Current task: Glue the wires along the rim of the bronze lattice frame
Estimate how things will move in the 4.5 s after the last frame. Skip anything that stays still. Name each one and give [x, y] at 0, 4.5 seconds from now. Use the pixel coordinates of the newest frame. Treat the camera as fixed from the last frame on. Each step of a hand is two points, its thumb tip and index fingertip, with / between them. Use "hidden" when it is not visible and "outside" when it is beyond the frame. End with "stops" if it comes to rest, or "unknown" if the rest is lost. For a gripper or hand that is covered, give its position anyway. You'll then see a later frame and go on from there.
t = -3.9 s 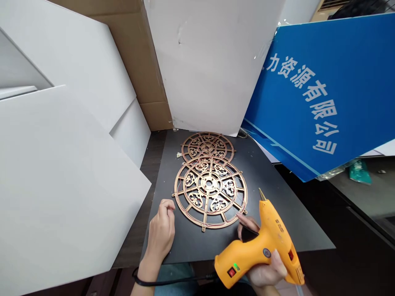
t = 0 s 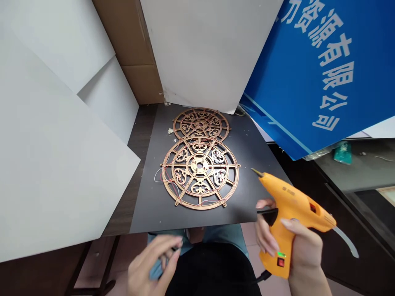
orange hot glue gun: [291, 214] [237, 212]
left hand: [175, 253]/[182, 242] [195, 196]/[204, 190]
right hand: [280, 218]/[260, 203] [222, 217]/[211, 199]

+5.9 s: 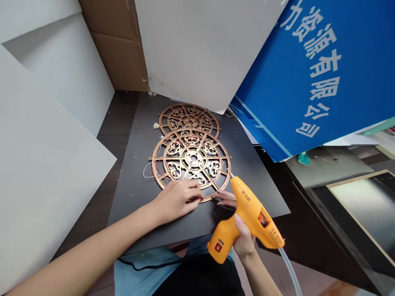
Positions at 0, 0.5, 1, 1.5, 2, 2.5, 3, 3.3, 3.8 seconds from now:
orange hot glue gun: hidden hidden [245, 219] [243, 218] [243, 218] [238, 220] [240, 220] [239, 220] [235, 221]
left hand: [199, 198]/[204, 201] [199, 201]/[199, 205] [199, 201]/[200, 202] [199, 198]/[201, 203] [195, 200]/[196, 203] [192, 202]/[195, 205] stops

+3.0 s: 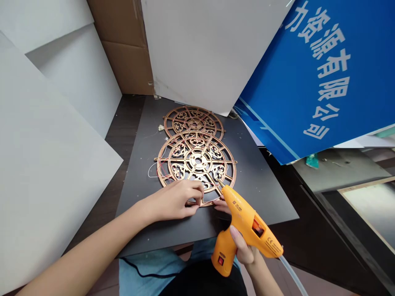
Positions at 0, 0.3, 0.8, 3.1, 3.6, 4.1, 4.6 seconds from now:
orange hot glue gun: [245, 224] [245, 223] [240, 225] [236, 227] [234, 227] stops
left hand: [196, 206]/[198, 211] [195, 206]/[198, 211] [194, 204]/[198, 209] [186, 225]/[193, 204] [192, 225]/[196, 204] [194, 226]/[197, 205] [195, 228]/[197, 206]

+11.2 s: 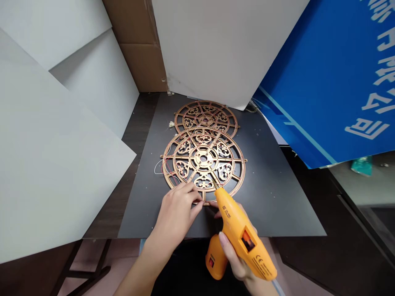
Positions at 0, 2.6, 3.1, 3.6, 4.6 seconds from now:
orange hot glue gun: [238, 233] hidden [235, 237] [249, 233] hidden
left hand: [200, 200]/[201, 205] [198, 198]/[200, 201] [198, 198]/[201, 203] [198, 198]/[200, 202] [198, 198]/[202, 197]

